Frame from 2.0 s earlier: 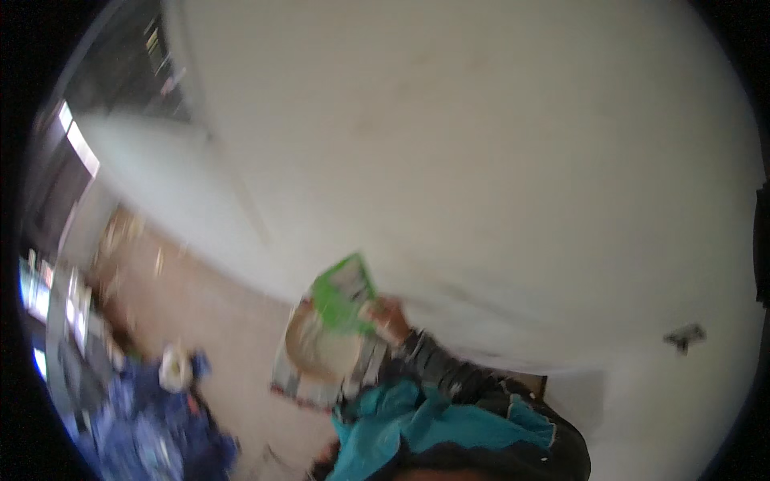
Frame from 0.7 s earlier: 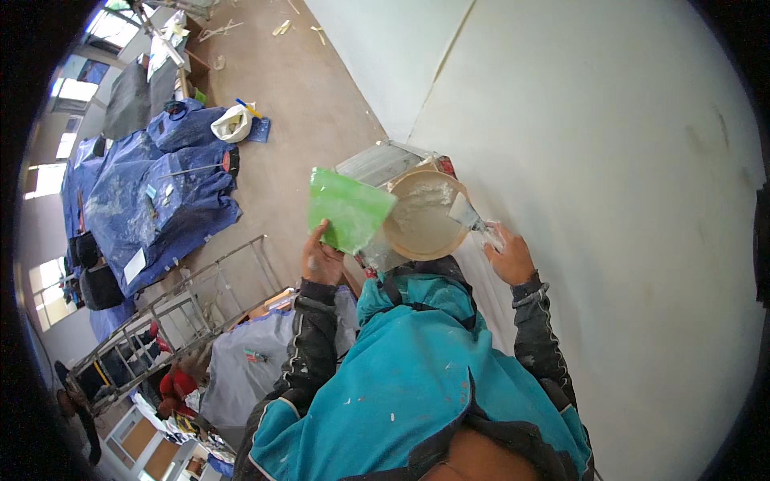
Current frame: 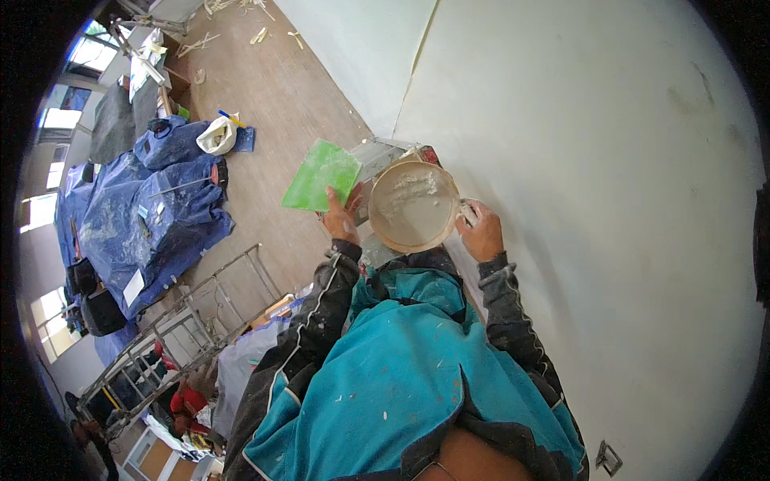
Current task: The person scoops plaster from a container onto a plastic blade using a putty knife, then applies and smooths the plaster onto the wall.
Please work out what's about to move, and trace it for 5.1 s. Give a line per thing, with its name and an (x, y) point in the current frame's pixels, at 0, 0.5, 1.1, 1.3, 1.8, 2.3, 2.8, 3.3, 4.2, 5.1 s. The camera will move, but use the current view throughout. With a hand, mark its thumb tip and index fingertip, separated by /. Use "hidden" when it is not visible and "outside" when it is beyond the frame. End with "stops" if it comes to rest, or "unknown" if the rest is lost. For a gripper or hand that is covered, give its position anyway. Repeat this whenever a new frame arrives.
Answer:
green plastic blade: (321, 177) (333, 196) (290, 226) (289, 216) (293, 181) (355, 155) (265, 148) (289, 202) (298, 194) (301, 193)
metal putty knife: (464, 210) (444, 218) (389, 226) (405, 223) (405, 227) (405, 216) (411, 238) (369, 228) (363, 228) (353, 216)
round tan plaster bowl: (414, 207) (405, 218) (360, 236) (362, 230) (347, 231) (347, 229) (349, 232) (350, 231) (349, 233) (345, 236)
left hand: (329, 190)/(344, 182) (338, 216)/(346, 203) (295, 245)/(307, 233) (296, 231)/(304, 222) (295, 200)/(300, 199) (339, 170)/(339, 174) (276, 174)/(291, 160) (302, 224)/(310, 216) (306, 220)/(298, 211) (309, 228)/(296, 209)
right hand: (460, 216)/(464, 203) (446, 233)/(452, 224) (399, 242)/(406, 231) (405, 237)/(411, 235) (391, 249)/(397, 249) (394, 237)/(401, 231) (404, 243)/(410, 229) (378, 249)/(379, 239) (378, 248)/(380, 243) (369, 237)/(367, 229)

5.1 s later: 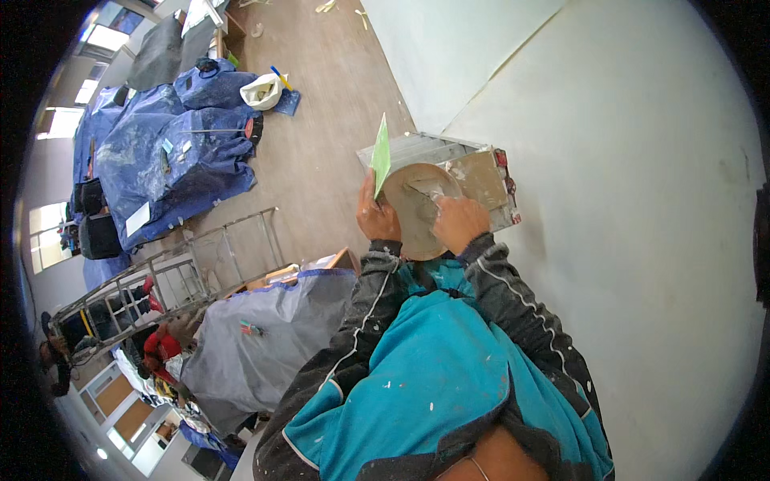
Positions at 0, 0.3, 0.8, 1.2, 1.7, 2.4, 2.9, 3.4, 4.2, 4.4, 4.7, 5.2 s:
metal putty knife: (431, 194) (429, 195) (426, 191) (418, 206) (426, 214) (427, 219) (439, 238) (444, 223) (437, 233) (436, 251) (437, 216) (434, 237)
left hand: (379, 193)/(372, 170) (382, 188)/(374, 172) (381, 190)/(374, 173) (378, 193)/(370, 172) (379, 189)/(370, 167) (375, 190)/(366, 169) (374, 179)/(367, 169) (373, 191)/(364, 171) stops
right hand: (442, 218)/(440, 210) (440, 212)/(438, 205) (435, 214)/(432, 207) (431, 221)/(425, 210) (439, 234)/(435, 224) (440, 239)/(436, 229) (454, 259)/(452, 251) (453, 250)/(454, 246) (454, 255)/(451, 246) (450, 266)/(448, 259) (451, 245)/(449, 236) (449, 252)/(447, 245)

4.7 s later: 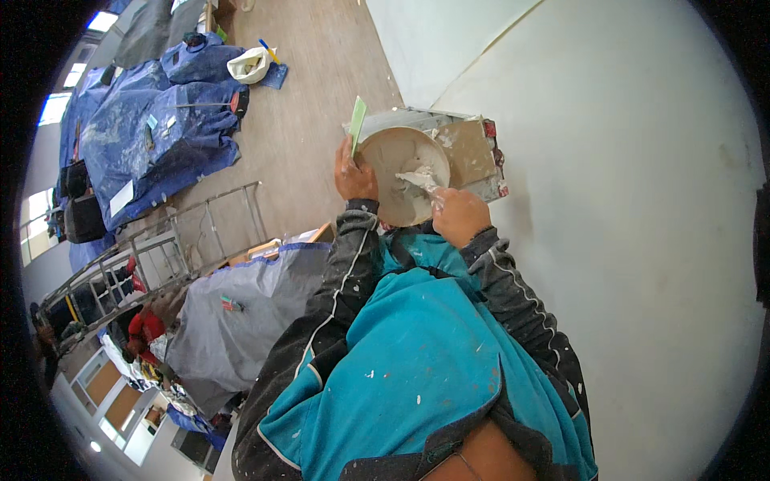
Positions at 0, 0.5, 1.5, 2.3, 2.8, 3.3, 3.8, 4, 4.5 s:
metal putty knife: (422, 180) (418, 201) (422, 215) (421, 186) (421, 196) (429, 171) (420, 176) (428, 169) (420, 191)
right hand: (436, 210)/(435, 201) (434, 217)/(432, 210) (440, 231)/(437, 220) (432, 214)/(430, 207) (437, 216)/(433, 206) (439, 201)/(437, 192) (431, 195)/(430, 191) (431, 191)/(432, 185) (435, 204)/(435, 199)

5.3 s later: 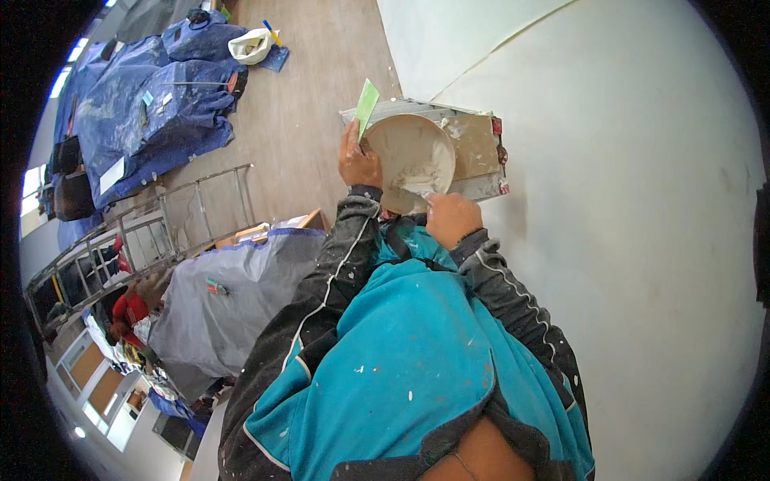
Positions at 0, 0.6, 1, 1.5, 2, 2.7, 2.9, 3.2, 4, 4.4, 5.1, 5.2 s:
green plastic blade: (366, 106) (365, 105) (365, 106) (366, 106) (366, 106) (366, 118) (363, 114) (356, 117) (352, 115) (342, 114) stops
metal putty knife: (421, 191) (430, 173) (422, 186) (426, 200) (421, 188) (427, 170) (424, 175) (412, 130) (416, 179) (419, 143) (422, 137) (411, 146)
left hand: (362, 138)/(356, 120) (360, 138)/(355, 119) (361, 138)/(354, 119) (361, 139)/(355, 121) (362, 137)/(356, 120) (364, 135)/(362, 125) (362, 137)/(359, 128) (359, 138)/(358, 132) (354, 136)/(363, 140) (348, 134)/(353, 135) stops
right hand: (433, 212)/(431, 205) (439, 196)/(437, 186) (436, 198)/(434, 186) (440, 220)/(435, 210) (434, 204)/(433, 196) (440, 183)/(440, 176) (447, 186)/(441, 179) (417, 145)/(424, 140) (430, 195)/(429, 193) (438, 158)/(433, 154) (429, 157)/(429, 151) (418, 168)/(420, 166)

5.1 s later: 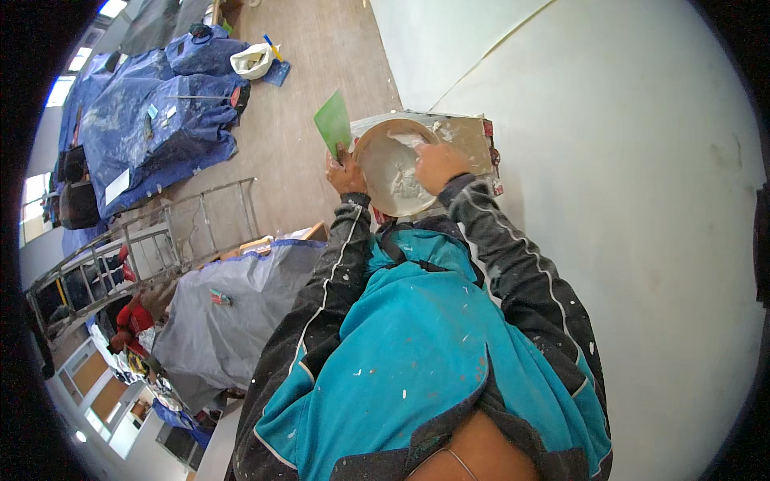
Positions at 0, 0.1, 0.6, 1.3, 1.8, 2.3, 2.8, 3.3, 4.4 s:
green plastic blade: (333, 124) (334, 124) (335, 126) (332, 126) (332, 127) (334, 125) (334, 125) (291, 146) (294, 201)
metal putty knife: (411, 142) (401, 151) (439, 160) (409, 198) (402, 197) (429, 158) (430, 181) (436, 186) (438, 183)
left hand: (339, 141)/(344, 147) (340, 142)/(345, 147) (340, 142)/(346, 150) (338, 143)/(343, 149) (338, 143)/(341, 146) (339, 144)/(344, 147) (340, 144)/(344, 147) (273, 168)/(271, 159) (293, 214)/(281, 215)
right hand: (419, 161)/(419, 155) (409, 172)/(411, 170) (456, 179)/(457, 171) (425, 217)/(424, 205) (423, 212)/(422, 206) (445, 177)/(444, 165) (446, 193)/(440, 178) (452, 196)/(443, 195) (452, 203)/(447, 188)

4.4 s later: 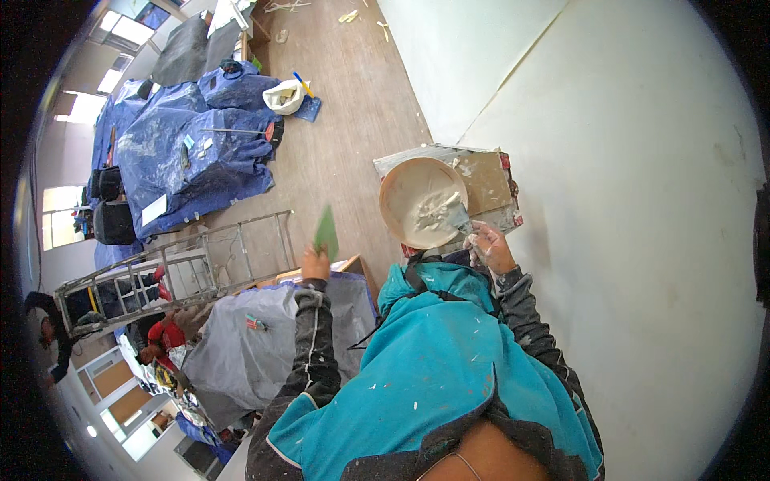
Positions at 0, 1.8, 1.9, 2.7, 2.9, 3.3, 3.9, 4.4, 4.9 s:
green plastic blade: (326, 234) (316, 271) (319, 268) (306, 237) (382, 232) (397, 237) (394, 244) (390, 238) (392, 229)
metal putty knife: (460, 218) (466, 216) (466, 216) (455, 208) (433, 226) (447, 227) (440, 235) (445, 226) (438, 229)
left hand: (325, 247)/(314, 247) (299, 279)/(305, 267) (303, 277)/(311, 266) (289, 264)/(298, 255) (346, 239)/(362, 229) (382, 241)/(390, 209) (384, 245)/(395, 217) (378, 240)/(387, 221) (380, 230)/(390, 212)
right hand: (473, 236)/(469, 222) (476, 232)/(471, 219) (476, 232)/(472, 218) (474, 232)/(465, 217) (470, 240)/(449, 221) (489, 237)/(463, 223) (485, 244)/(459, 233) (490, 241)/(467, 225) (474, 248)/(461, 221)

